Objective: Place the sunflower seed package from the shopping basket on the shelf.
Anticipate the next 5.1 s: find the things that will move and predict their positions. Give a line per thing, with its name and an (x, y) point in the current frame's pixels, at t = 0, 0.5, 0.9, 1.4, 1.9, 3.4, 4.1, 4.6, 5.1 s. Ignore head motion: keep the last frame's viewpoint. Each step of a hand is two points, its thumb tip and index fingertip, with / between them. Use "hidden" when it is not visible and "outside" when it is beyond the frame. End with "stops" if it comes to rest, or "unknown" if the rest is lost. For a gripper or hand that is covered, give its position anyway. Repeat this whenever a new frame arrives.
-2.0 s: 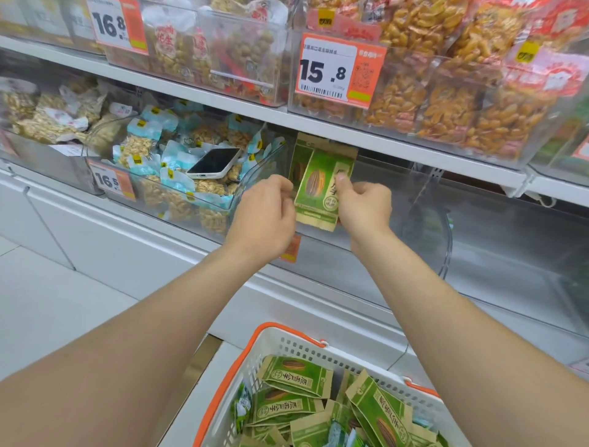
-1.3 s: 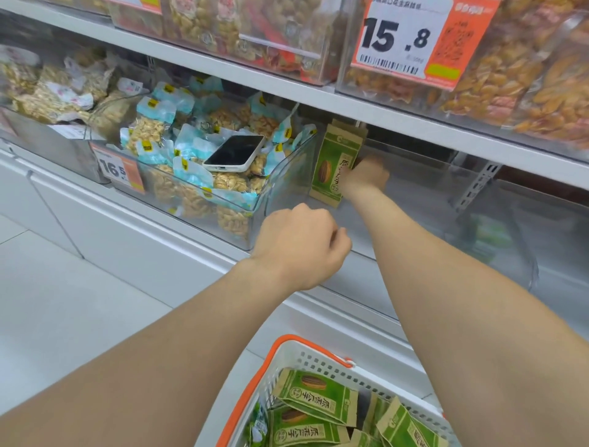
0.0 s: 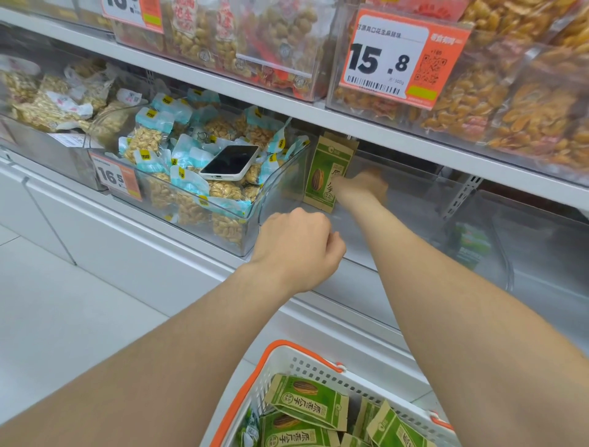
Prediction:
small green snack packet: hidden outside outside outside outside (485, 264) (469, 260) stops
left hand: (336, 232)/(315, 251) (361, 306)/(347, 302) outside outside outside (501, 297)/(477, 286) (497, 297)/(478, 283) (499, 298)/(477, 287) (502, 298)/(479, 290)
right hand: (339, 175)/(354, 186) (390, 292)/(376, 286) outside outside outside (494, 263)/(508, 275) (471, 270)/(490, 267) (469, 269)/(488, 266) (474, 273)/(488, 269)

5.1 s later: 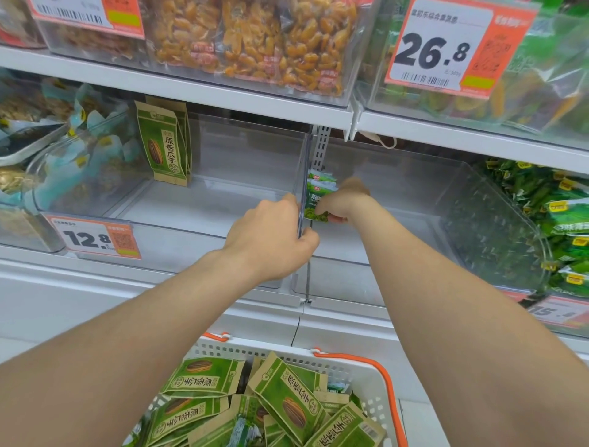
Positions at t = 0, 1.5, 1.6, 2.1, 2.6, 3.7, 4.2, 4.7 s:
small green snack packet: hidden hidden hidden outside (319, 344) (319, 207) stops
left hand: (307, 227)/(289, 225) outside outside outside/(295, 440) (320, 304)/(309, 285) (309, 224)/(296, 209) (309, 223)/(295, 208) (312, 226)/(296, 203)
right hand: (316, 213)/(328, 206) outside outside (345, 433)/(362, 446) (313, 353)/(319, 332) (312, 211)/(328, 210) (313, 218)/(327, 211) (328, 215)/(332, 203)

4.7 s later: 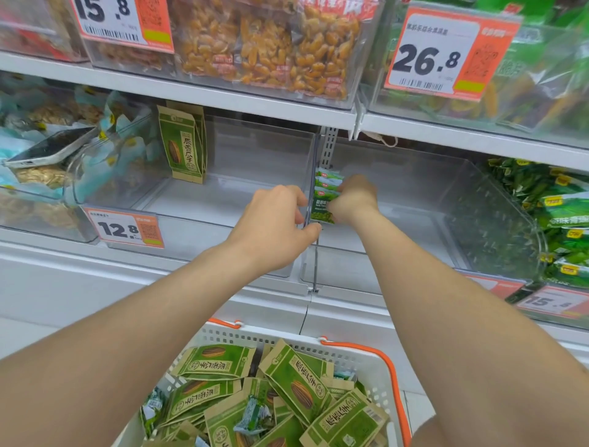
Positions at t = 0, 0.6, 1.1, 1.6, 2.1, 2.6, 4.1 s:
small green snack packet: (254, 416) (254, 416) (254, 416) (254, 416) (277, 376) (304, 329) (342, 207)
left hand: (319, 219)/(305, 198) (321, 219)/(305, 191) (299, 251)/(286, 255) (266, 405)/(261, 403) (254, 431)/(272, 407) (312, 323)/(320, 339) (327, 230)/(303, 203)
right hand: (335, 210)/(339, 200) (335, 212)/(342, 209) (339, 220)/(335, 223) (316, 408)/(319, 383) (319, 396)/(313, 385) (305, 355)/(303, 309) (346, 221)/(355, 206)

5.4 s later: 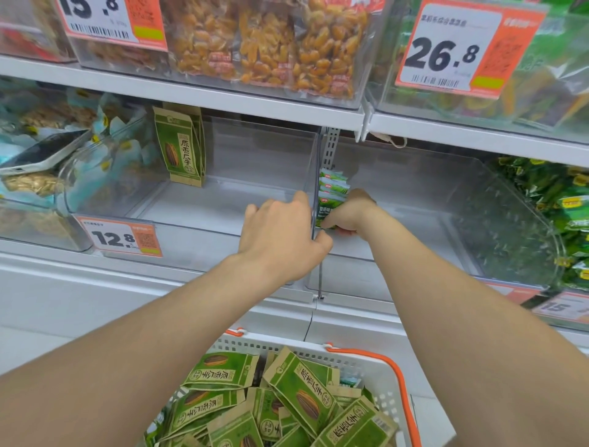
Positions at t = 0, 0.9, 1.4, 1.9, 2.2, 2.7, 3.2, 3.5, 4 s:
green and tan sunflower seed package: (357, 427) (357, 427) (357, 427) (362, 426) (348, 408) (324, 331) (296, 294) (256, 253) (193, 159)
left hand: (322, 225)/(301, 214) (332, 284)/(318, 281) outside outside/(369, 425) (347, 408)/(344, 389) (353, 303)/(328, 284) (301, 261)/(294, 257) (209, 187)/(225, 218) (128, 208)/(130, 217)
right hand: (321, 227)/(335, 214) (348, 280)/(348, 287) (405, 444)/(425, 425) (403, 439)/(400, 400) (396, 408)/(397, 391) (347, 356)/(335, 344) (312, 273)/(295, 288) (264, 219)/(254, 244) (189, 153)/(199, 158)

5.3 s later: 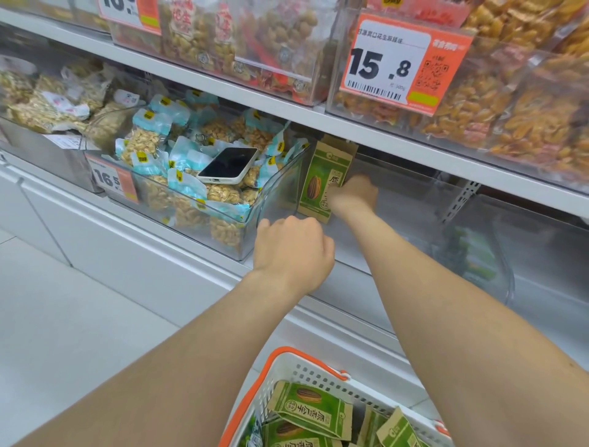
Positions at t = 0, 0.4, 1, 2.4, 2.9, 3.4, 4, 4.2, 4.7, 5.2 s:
green and tan sunflower seed package: (401, 433) (401, 433) (401, 433) outside (440, 383) (412, 329) (354, 202) (334, 190) (319, 184) (320, 184)
left hand: (319, 230)/(308, 252) (337, 229)/(327, 227) (406, 436)/(385, 409) (460, 414)/(465, 396) (461, 334)/(471, 373) (406, 271)/(419, 306) (309, 238)/(314, 235) (317, 238)/(309, 247) (320, 233)/(308, 243) (321, 233)/(309, 245)
right hand: (334, 184)/(340, 189) (340, 201)/(347, 203) outside (474, 405)/(473, 393) (481, 337)/(492, 329) (468, 324)/(448, 317) (377, 192)/(386, 195) (348, 188)/(357, 185) (329, 188)/(336, 192) (325, 188)/(333, 196)

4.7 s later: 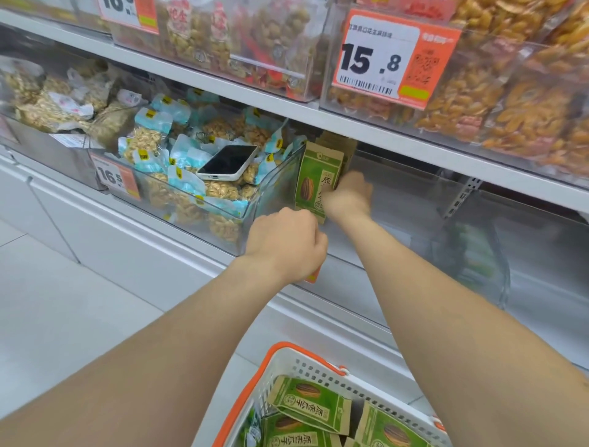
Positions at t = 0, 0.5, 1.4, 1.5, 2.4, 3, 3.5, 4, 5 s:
small green snack packet: outside outside outside outside outside (525, 417) (572, 352) (507, 299) (481, 289)
left hand: (316, 228)/(305, 238) (317, 228)/(305, 240) (400, 415)/(391, 412) outside outside (494, 378)/(510, 371) (531, 304)/(539, 299) (488, 286)/(487, 272) (505, 312)/(495, 270)
right hand: (327, 184)/(335, 188) (323, 185)/(332, 193) outside outside outside (516, 415)/(499, 406) (554, 344)/(541, 326) (509, 297)/(509, 292) (490, 299)/(511, 295)

